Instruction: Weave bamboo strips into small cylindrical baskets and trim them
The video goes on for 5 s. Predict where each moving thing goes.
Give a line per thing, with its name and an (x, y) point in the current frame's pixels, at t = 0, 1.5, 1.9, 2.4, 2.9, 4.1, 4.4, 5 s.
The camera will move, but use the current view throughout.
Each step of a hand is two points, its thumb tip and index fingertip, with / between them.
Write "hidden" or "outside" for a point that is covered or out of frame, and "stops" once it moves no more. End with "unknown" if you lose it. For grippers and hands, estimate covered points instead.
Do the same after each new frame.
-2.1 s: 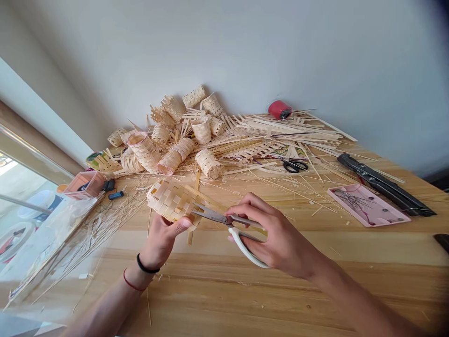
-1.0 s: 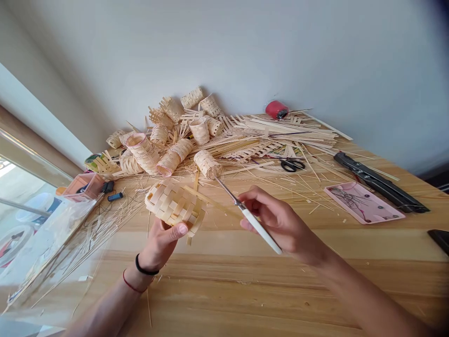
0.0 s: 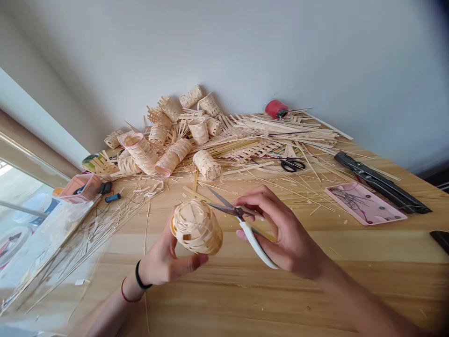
white-handled scissors: (241, 218) (231, 221) (237, 217) (234, 225) (233, 223) (234, 221) (232, 221) (235, 219)
left hand: (205, 259)/(204, 224) (199, 264)/(205, 218) (202, 243)/(194, 205) (196, 236)/(196, 205) (204, 240)/(203, 209) (198, 242)/(199, 204) (197, 243)/(201, 208) (198, 238)/(192, 202)
right hand: (238, 227)/(233, 209) (230, 228)/(225, 218) (234, 226)/(230, 212) (236, 231)/(228, 216) (237, 227)/(228, 216) (233, 229)/(226, 216) (231, 226)/(225, 217) (233, 226)/(227, 212)

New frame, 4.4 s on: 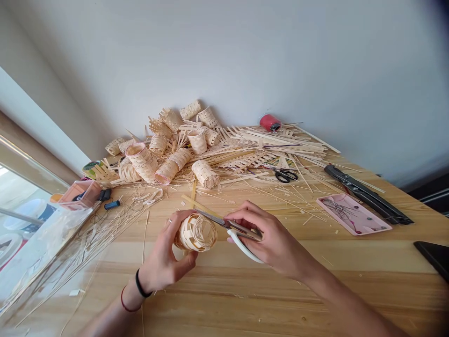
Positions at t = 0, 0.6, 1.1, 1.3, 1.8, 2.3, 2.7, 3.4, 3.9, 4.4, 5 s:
small woven bamboo basket: (196, 232) (192, 230) (197, 234) (198, 233) (191, 231) (178, 220) (188, 226) (197, 223) (200, 228) (196, 228) (191, 227)
white-handled scissors: (229, 228) (232, 227) (230, 230) (231, 228) (233, 224) (232, 223) (231, 230) (235, 220) (235, 221) (234, 224) (232, 225)
left hand: (195, 251)/(200, 216) (197, 246)/(191, 209) (197, 252)/(198, 216) (198, 252)/(199, 216) (183, 223)/(182, 204) (162, 203)/(174, 197) (166, 207)/(186, 204) (173, 212)/(193, 216) (177, 218)/(198, 226) (173, 213)/(199, 218) (173, 209)/(196, 227)

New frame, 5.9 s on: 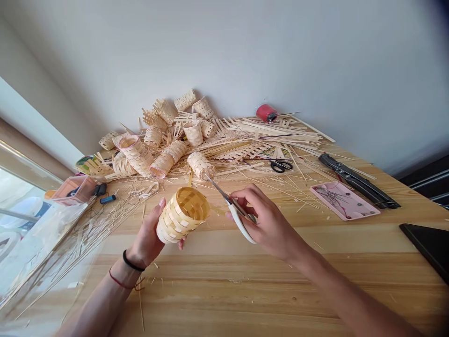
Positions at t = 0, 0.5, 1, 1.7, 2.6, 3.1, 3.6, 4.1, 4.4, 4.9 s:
small woven bamboo basket: (182, 214) (182, 211) (190, 212) (206, 222) (214, 227) (216, 225) (216, 223) (204, 224) (208, 239) (209, 240)
white-handled scissors: (233, 206) (227, 212) (225, 220) (231, 218) stops
left hand: (167, 198)/(188, 213) (164, 197)/(186, 210) (172, 203)/(190, 208) (188, 216)/(195, 223) (203, 254)/(196, 217) (200, 248)/(191, 203) (202, 245)/(194, 207) (204, 246)/(204, 213) (202, 258)/(205, 216) (211, 268)/(205, 226)
right hand: (227, 211)/(229, 208) (228, 215)/(221, 209) (231, 221)/(222, 217) (218, 239)/(214, 193) (219, 254)/(210, 207) (221, 248)/(215, 207) (222, 248)/(216, 203) (215, 271)/(211, 196) (215, 268)/(209, 203) (211, 276)/(203, 213)

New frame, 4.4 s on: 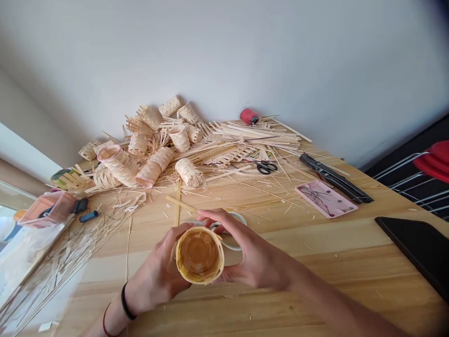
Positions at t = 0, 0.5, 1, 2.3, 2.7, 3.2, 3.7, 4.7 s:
small woven bamboo basket: (200, 255) (202, 254) (201, 257) (199, 244) (200, 247) (197, 238) (198, 248) (196, 243)
left hand: (196, 275)/(196, 229) (206, 285)/(197, 239) (202, 283)/(196, 231) (207, 281)/(196, 230) (202, 280)/(197, 234) (195, 265)/(181, 218) (191, 274)/(182, 213) (202, 289)/(178, 215)
right hand: (209, 289)/(198, 215) (205, 296)/(194, 226) (209, 282)/(194, 232) (201, 278)/(197, 222) (201, 275)/(199, 233) (202, 268)/(198, 226) (210, 287)/(202, 211) (205, 288)/(202, 207)

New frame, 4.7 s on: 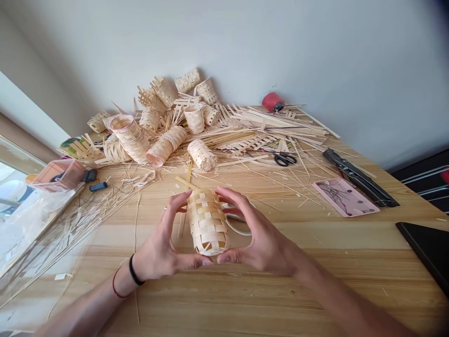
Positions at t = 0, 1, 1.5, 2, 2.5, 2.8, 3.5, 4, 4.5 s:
small woven bamboo basket: (208, 222) (199, 218) (201, 219) (199, 216) (197, 211) (197, 211) (199, 213) stops
left hand: (208, 263)/(191, 193) (209, 242)/(192, 194) (212, 245)/(193, 195) (206, 238)/(189, 193) (206, 236)/(186, 192) (206, 237)/(187, 193) (206, 238)/(190, 194) (210, 244)/(192, 195) (205, 242)/(190, 195)
right hand: (213, 263)/(216, 188) (216, 236)/(211, 236) (217, 237)/(210, 240) (219, 229)/(216, 227) (216, 226)/(215, 226) (217, 226)/(217, 225) (216, 231)/(209, 228) (217, 234)/(210, 238) (213, 238)/(216, 198)

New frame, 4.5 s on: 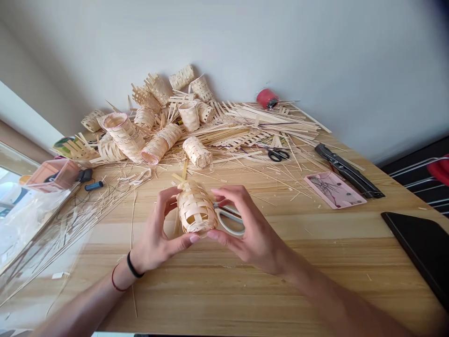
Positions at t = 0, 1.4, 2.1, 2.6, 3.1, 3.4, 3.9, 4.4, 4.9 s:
small woven bamboo basket: (196, 209) (201, 224) (202, 226) (203, 226) (200, 224) (202, 222) (200, 225) (203, 227) (203, 230)
left hand: (200, 237)/(185, 192) (200, 263)/(191, 194) (199, 273)/(191, 195) (202, 273)/(189, 190) (198, 276)/(185, 189) (202, 264)/(186, 187) (199, 263)/(188, 192) (200, 257)/(194, 193) (199, 260)/(197, 198)
right hand: (207, 233)/(210, 193) (208, 270)/(208, 184) (209, 273)/(205, 189) (208, 272)/(205, 187) (208, 270)/(207, 187) (207, 253)/(206, 190) (209, 269)/(206, 187) (206, 256)/(202, 194) (204, 266)/(203, 197)

